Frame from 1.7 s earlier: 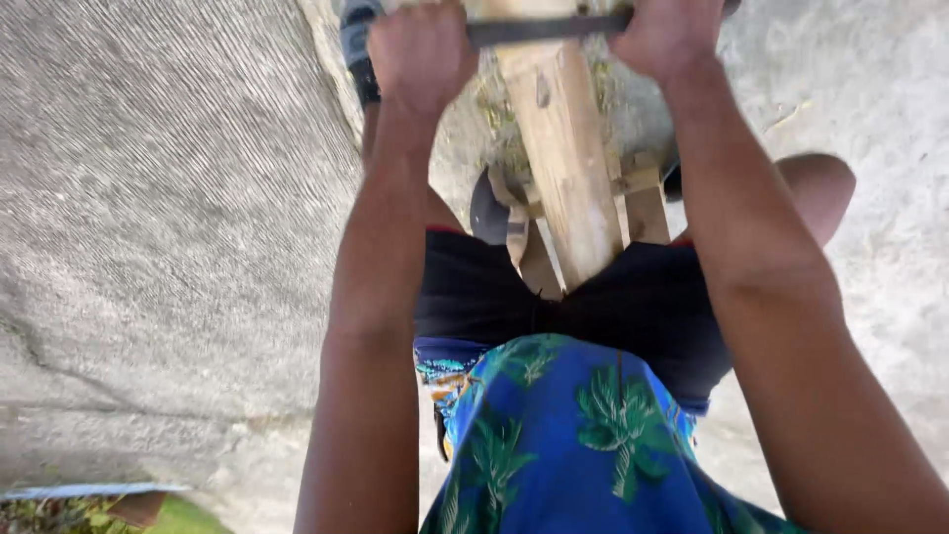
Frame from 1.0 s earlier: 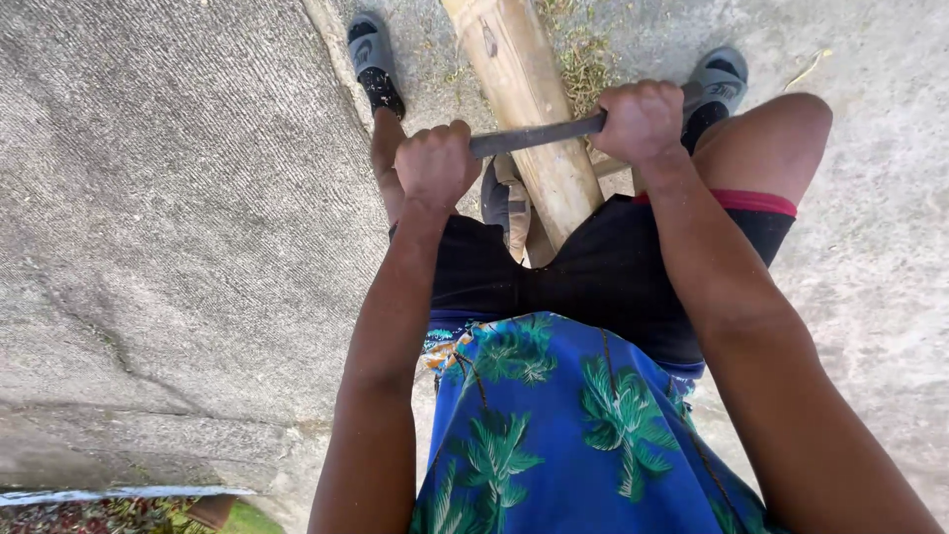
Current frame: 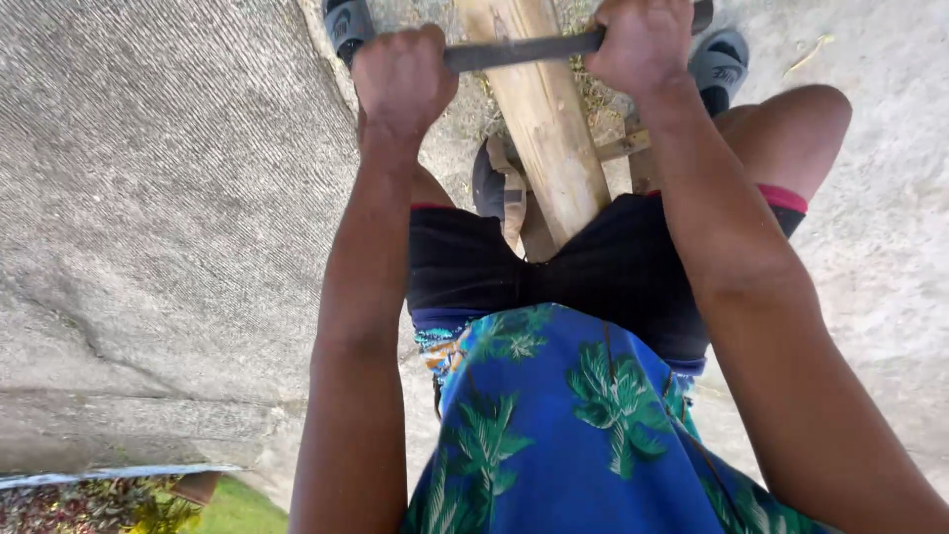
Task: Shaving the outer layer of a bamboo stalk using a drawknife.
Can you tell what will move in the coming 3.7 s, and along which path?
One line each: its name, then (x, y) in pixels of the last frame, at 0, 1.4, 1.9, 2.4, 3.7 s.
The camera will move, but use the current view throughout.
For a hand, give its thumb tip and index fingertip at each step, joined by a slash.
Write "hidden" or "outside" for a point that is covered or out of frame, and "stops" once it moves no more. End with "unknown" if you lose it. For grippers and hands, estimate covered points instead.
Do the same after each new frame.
long dark metal blade (drawknife): (531, 49) outside (515, 15) (518, 3) (523, 4)
left hand: (430, 63)/(428, 64) (418, 15)/(414, 20) (429, 35)/(420, 41) (411, 18)/(412, 22) (422, 20)/(417, 27)

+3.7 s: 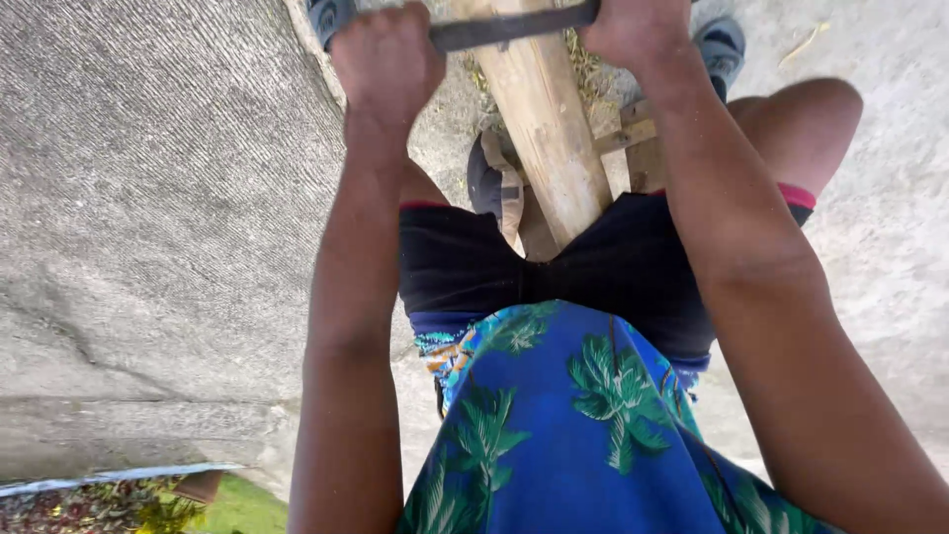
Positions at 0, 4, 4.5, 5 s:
long dark metal blade (drawknife): (516, 25) (529, 25) (550, 87) (536, 15)
left hand: (413, 43)/(408, 50) (442, 42)/(431, 52) (449, 106)/(448, 108) (427, 31)/(423, 44)

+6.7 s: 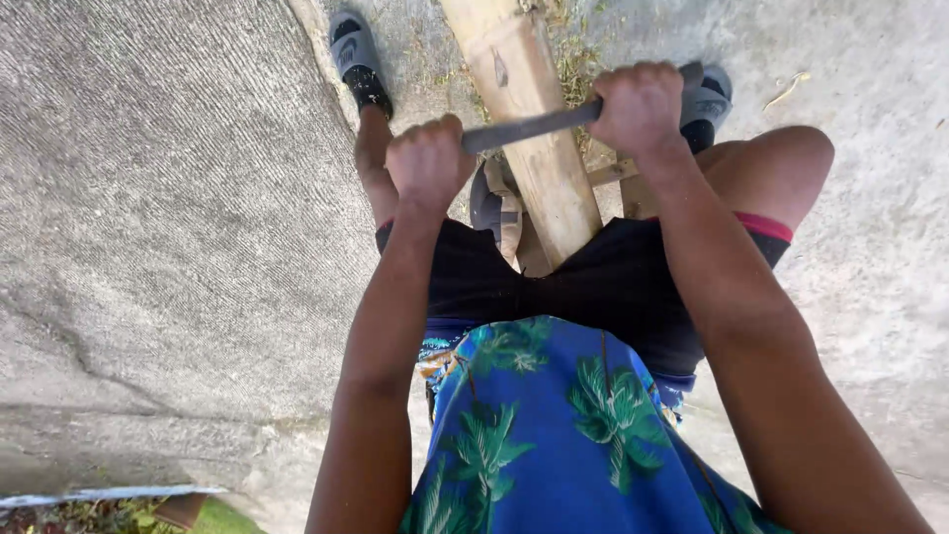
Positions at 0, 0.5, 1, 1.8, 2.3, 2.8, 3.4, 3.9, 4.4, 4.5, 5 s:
long dark metal blade (drawknife): (540, 125) (541, 162) (545, 98) (541, 176) (551, 169) (535, 121) (535, 108) (533, 148) (529, 106) (520, 53) (526, 70)
left hand: (455, 146)/(450, 153) (467, 164)/(460, 167) (466, 83)/(459, 86) (478, 177)/(466, 178) (478, 180)/(473, 186) (459, 93)/(451, 92) (457, 108)/(449, 106) (452, 146)/(445, 154) (447, 100)/(440, 109) (440, 68)/(435, 76) (442, 69)/(431, 69)
right hand: (599, 109)/(607, 117) (590, 152)/(592, 148) (592, 103)/(595, 97) (594, 169)/(593, 160) (597, 153)/(595, 150) (586, 99)/(592, 90) (584, 92)/(588, 92) (588, 129)/(586, 124) (585, 94)/(587, 91) (585, 76)/(588, 67) (593, 55)/(588, 48)

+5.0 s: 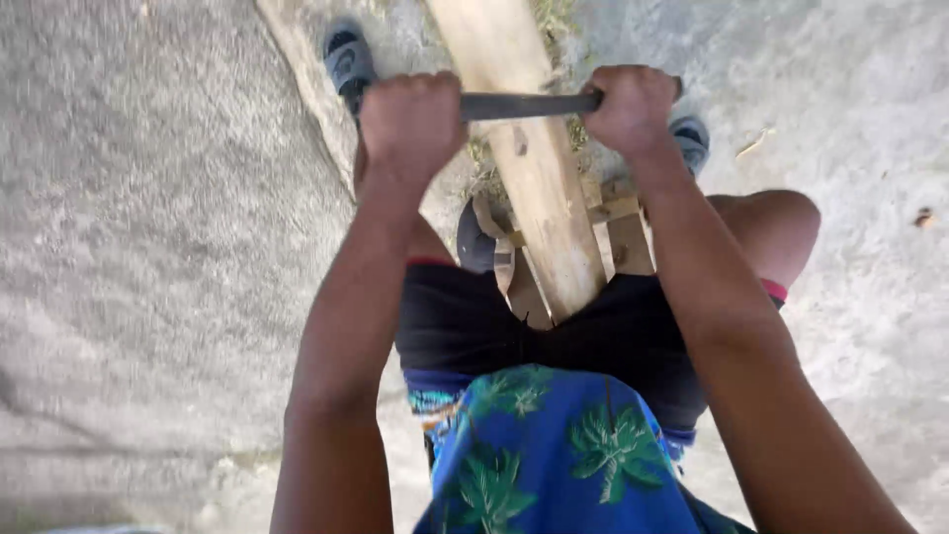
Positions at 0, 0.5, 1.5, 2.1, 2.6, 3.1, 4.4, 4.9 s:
long dark metal blade (drawknife): (528, 105) (510, 44) (513, 27) (512, 22) (510, 62) (504, 50) (531, 128) (523, 109)
left hand: (443, 101)/(431, 101) (461, 73)/(421, 78) unknown
right hand: (594, 92)/(590, 86) (549, 51)/(590, 53) (552, 51)/(599, 70) (548, 51)/(595, 75) (551, 57)/(599, 80) (553, 77)/(601, 88) (557, 132)/(589, 113) unknown

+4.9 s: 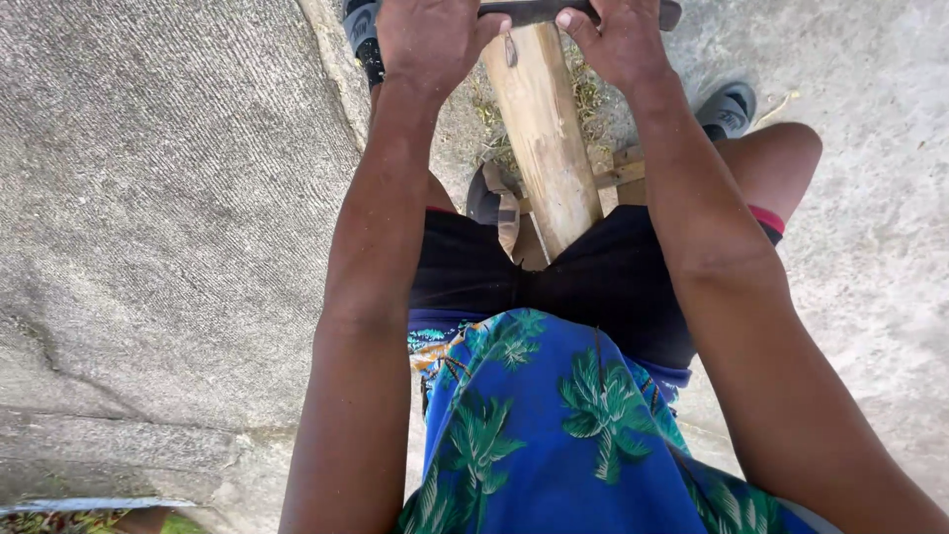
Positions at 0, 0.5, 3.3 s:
long dark metal blade (drawknife): (534, 9) (536, 96) (533, 55)
left hand: (508, 22)/outside (508, 112)/(464, 112) (531, 69)/(492, 58)

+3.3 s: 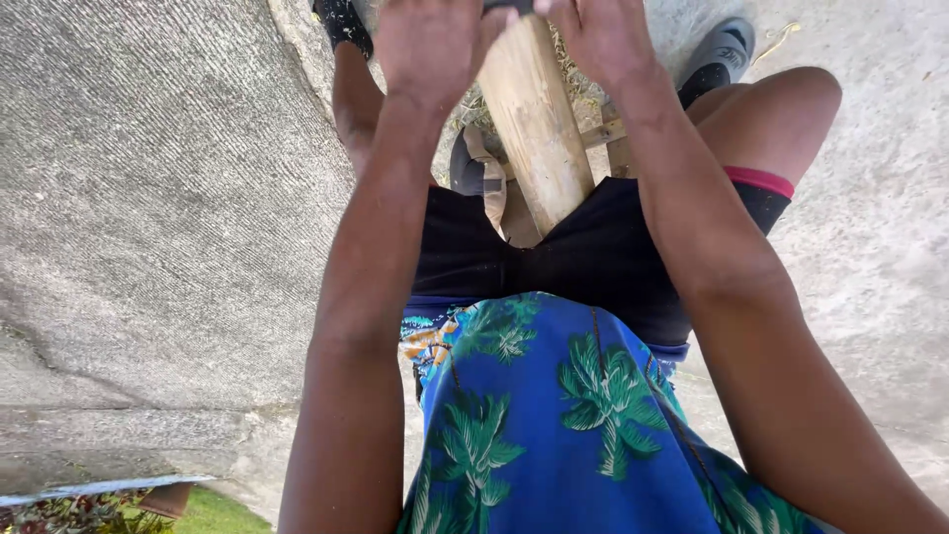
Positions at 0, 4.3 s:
long dark metal blade (drawknife): (517, 4) outside

